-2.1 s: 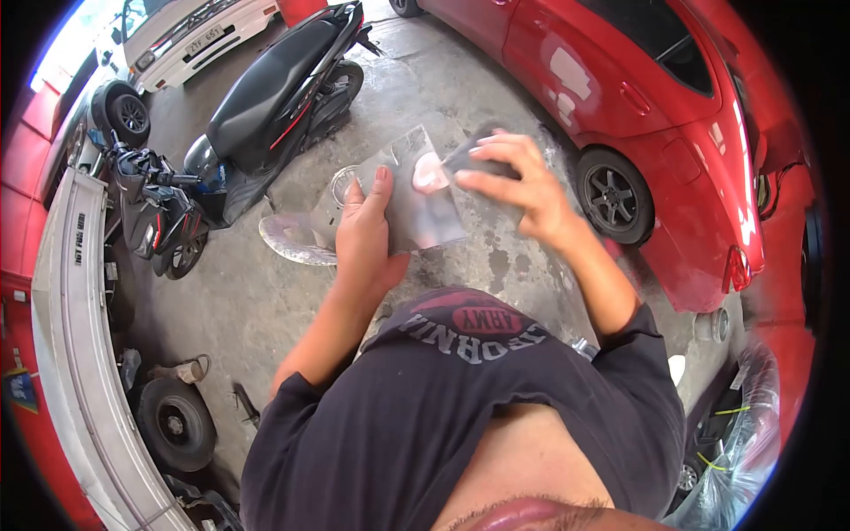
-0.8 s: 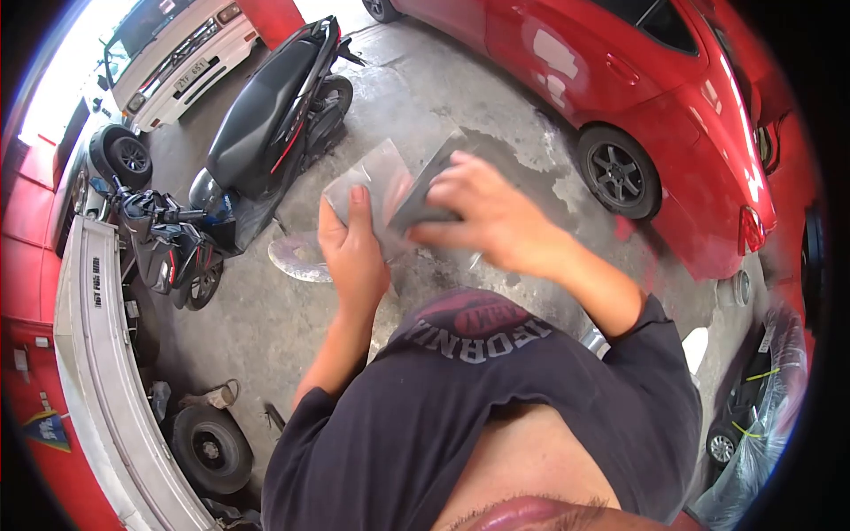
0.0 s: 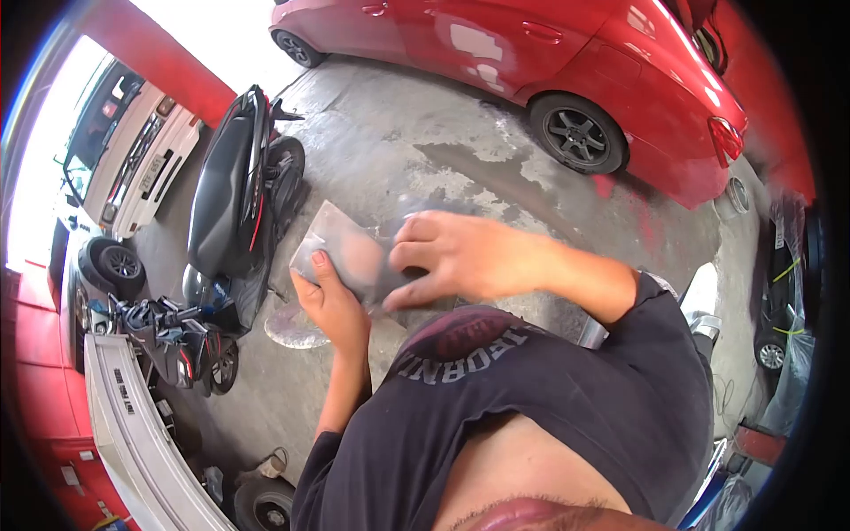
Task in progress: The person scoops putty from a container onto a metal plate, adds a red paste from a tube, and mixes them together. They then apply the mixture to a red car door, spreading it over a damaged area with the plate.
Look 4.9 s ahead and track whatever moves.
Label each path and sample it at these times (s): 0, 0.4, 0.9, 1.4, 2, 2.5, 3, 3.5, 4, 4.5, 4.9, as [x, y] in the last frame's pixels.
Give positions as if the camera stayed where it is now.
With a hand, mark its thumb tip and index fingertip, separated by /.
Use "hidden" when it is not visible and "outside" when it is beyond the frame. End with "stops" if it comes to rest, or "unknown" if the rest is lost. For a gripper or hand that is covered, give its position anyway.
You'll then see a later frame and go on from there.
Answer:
metal mixing plate with pink putty: [340, 255] [403, 171] [467, 121] [385, 39] [381, 40] [333, 64] [325, 41] [332, 37] [339, 26] [327, 30] [325, 27]
dark metal spreader plate: [405, 265] [446, 216] [469, 96] [377, 27] [386, 28] [339, 56] [331, 34] [337, 30] [342, 19] [330, 21] [334, 18]
left hand: [318, 253]/[327, 239] [418, 170]/[438, 174] [437, 108]/[442, 109] [364, 32]/[370, 34] [368, 33]/[374, 36] [324, 56]/[332, 62] [318, 30]/[320, 40] [324, 26]/[327, 36] [330, 21]/[336, 24] [317, 26]/[323, 27] [318, 22]/[327, 24]
right hand: [434, 302]/[393, 309] [480, 225]/[454, 213] [477, 93]/[471, 93] [440, 64]/[431, 53] [403, 20]/[398, 25] [507, 40]/[511, 46] [507, 38]/[509, 44] [508, 40]/[509, 44] outside outside [387, 7]/[387, 13]

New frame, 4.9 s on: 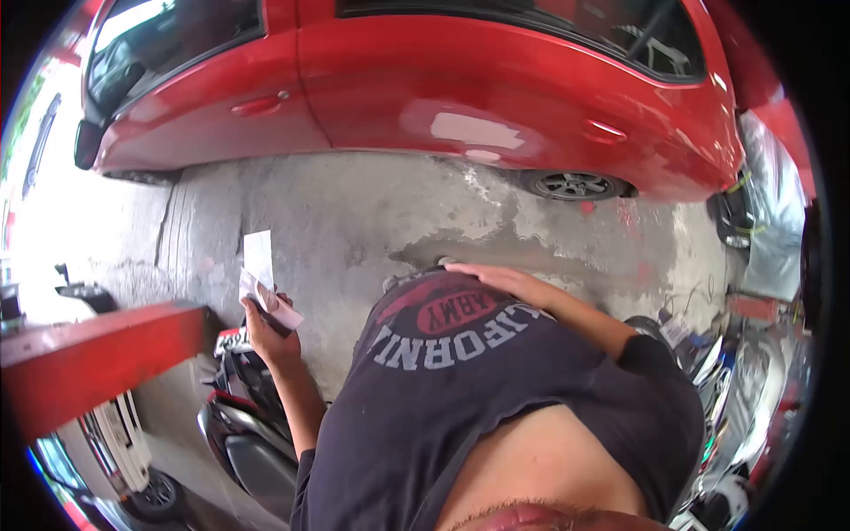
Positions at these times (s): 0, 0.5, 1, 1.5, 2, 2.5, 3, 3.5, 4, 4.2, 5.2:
metal mixing plate with pink putty: [270, 303] [400, 206] [524, 173] [513, 91] [619, 76] [651, 100] stops
dark metal spreader plate: [258, 258] [421, 140] [622, 185] [522, 186] [510, 185] [494, 157] [495, 160] [500, 139] [500, 155] [510, 140] [507, 135]
left hand: [242, 299]/[259, 285] [375, 170]/[402, 172] [527, 141]/[525, 140] [521, 69]/[517, 72] [643, 75]/[628, 75] [660, 108]/[646, 100] [660, 106]/[649, 95] [658, 109]/[646, 99] stops
right hand: [479, 285]/[454, 269] [502, 269]/[505, 247] [600, 204]/[607, 181] [516, 211]/[509, 182] [505, 189]/[515, 182] [489, 157]/[499, 153] [488, 159]/[501, 156] [489, 149]/[509, 145] [494, 155]/[508, 151] [497, 144]/[519, 138] [492, 145]/[515, 137]

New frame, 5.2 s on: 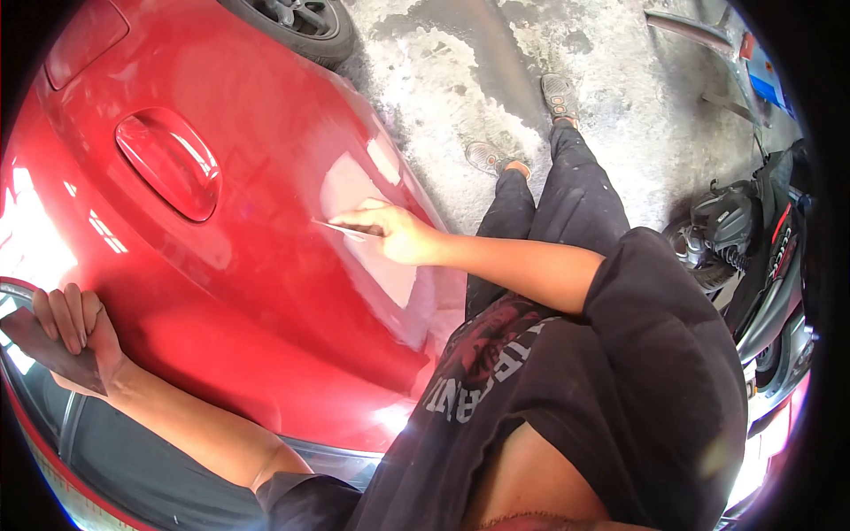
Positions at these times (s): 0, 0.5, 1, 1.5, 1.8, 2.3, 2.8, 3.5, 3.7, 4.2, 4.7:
metal mixing plate with pink putty: [53, 350] [52, 352] [54, 351] [53, 350] [55, 351] [56, 350] [59, 353] [57, 350] [56, 351] [291, 270] [420, 278]
dark metal spreader plate: [351, 227] [378, 175] [354, 224] [384, 183] [360, 212] [399, 199] [372, 247] [400, 194] [406, 194] [543, 202] [484, 292]
left hand: [29, 319]/[56, 344] [28, 320]/[53, 344] [27, 319]/[55, 342] [23, 320]/[51, 340] [28, 320]/[50, 340] [25, 318]/[50, 336] [31, 322]/[48, 339] [32, 313]/[44, 334] [34, 314]/[45, 336] [214, 274]/[223, 236] [392, 268]/[393, 240]
right hand: [385, 233]/[340, 212] [387, 189]/[362, 160] [386, 230]/[345, 205] [395, 194]/[368, 169] [381, 233]/[343, 203] [413, 218]/[387, 184] [394, 269]/[361, 235] [410, 208]/[386, 176] [412, 206]/[392, 174] [544, 208]/[517, 174] [507, 300]/[465, 319]

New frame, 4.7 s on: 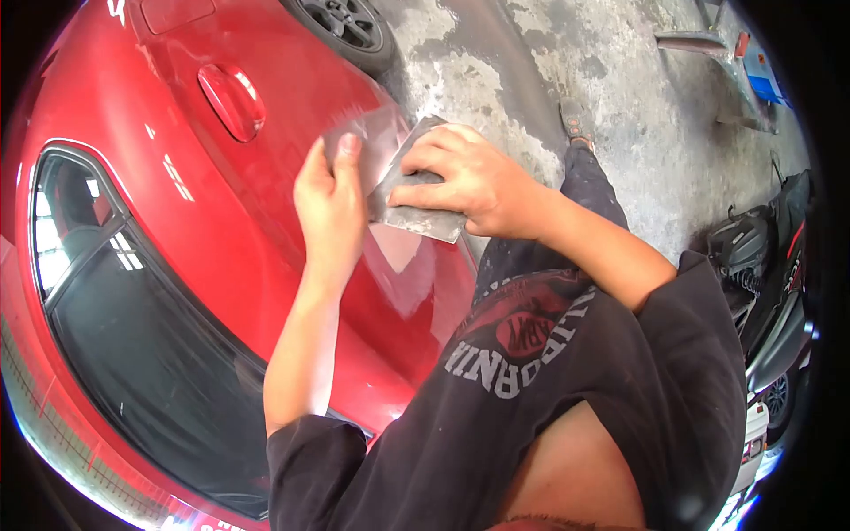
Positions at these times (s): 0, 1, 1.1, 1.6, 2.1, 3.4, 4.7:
metal mixing plate with pink putty: [369, 159] [119, 198] [117, 201] [115, 205] [118, 206] [124, 207] [118, 226]
dark metal spreader plate: [422, 186] [425, 209] [422, 207] [394, 257] [422, 206] [393, 220] [400, 270]
left hand: [345, 137]/[357, 137] [102, 190]/[114, 171] [101, 193]/[113, 173] [98, 199]/[113, 179] [99, 198]/[118, 174] [111, 182]/[129, 161] [108, 191]/[118, 178]
right hand: [448, 205]/[402, 199] [432, 220]/[420, 207] [431, 218]/[419, 203] [400, 268]/[382, 243] [429, 217]/[419, 193] [400, 238]/[387, 213] [414, 288]/[393, 256]

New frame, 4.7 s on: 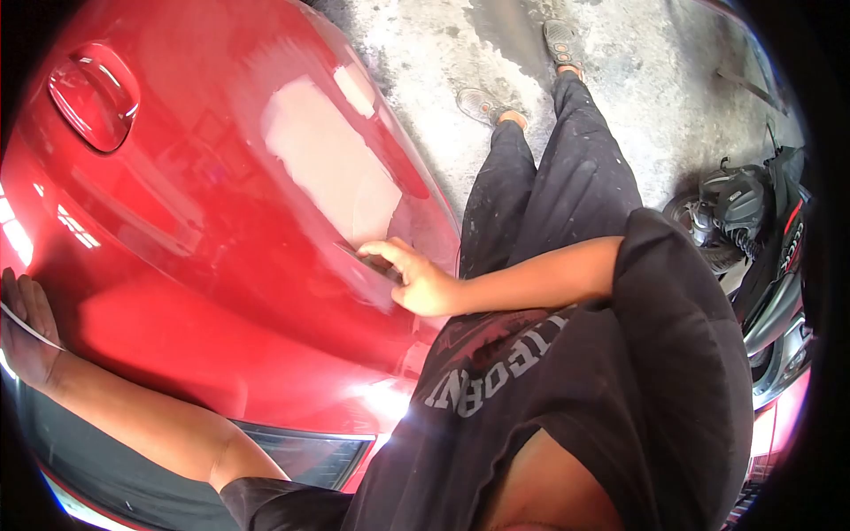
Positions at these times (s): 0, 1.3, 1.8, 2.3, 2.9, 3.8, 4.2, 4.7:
dark metal spreader plate: [375, 263] [407, 165] [380, 182] [398, 178] [362, 224] [375, 187] [402, 192] [394, 186]
right hand: [397, 282]/[363, 246] [417, 185]/[400, 150] [390, 209]/[373, 172] [410, 198]/[391, 168] [378, 249]/[354, 211] [385, 215]/[366, 179] [412, 208]/[390, 174] [401, 209]/[381, 174]

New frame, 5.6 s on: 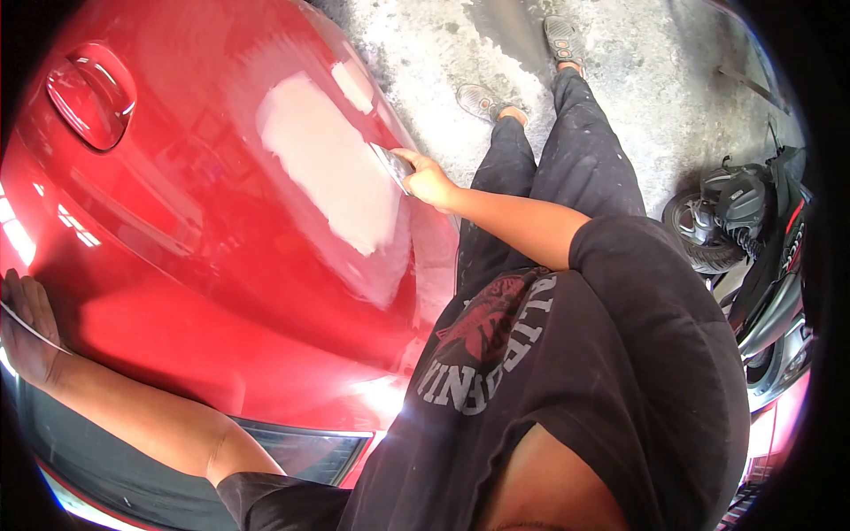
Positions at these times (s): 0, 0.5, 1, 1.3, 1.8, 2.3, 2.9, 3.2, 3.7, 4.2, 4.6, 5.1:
metal mixing plate with pink putty: [32, 331] [32, 331] [24, 311] [133, 258] [217, 370] [110, 441] [105, 422] [347, 375] [404, 516] hidden hidden [715, 356]
dark metal spreader plate: [392, 166] [371, 251] [420, 149] [528, 184] [470, 166] [426, 201] [474, 143] [490, 324] outside hidden hidden hidden
right hand: [405, 185]/[390, 153] [401, 271]/[369, 239] [433, 173]/[416, 130] [521, 239]/[494, 179] [487, 180]/[440, 153] [427, 205]/[419, 194] [476, 153]/[459, 132] [558, 314]/[482, 340] outside unknown

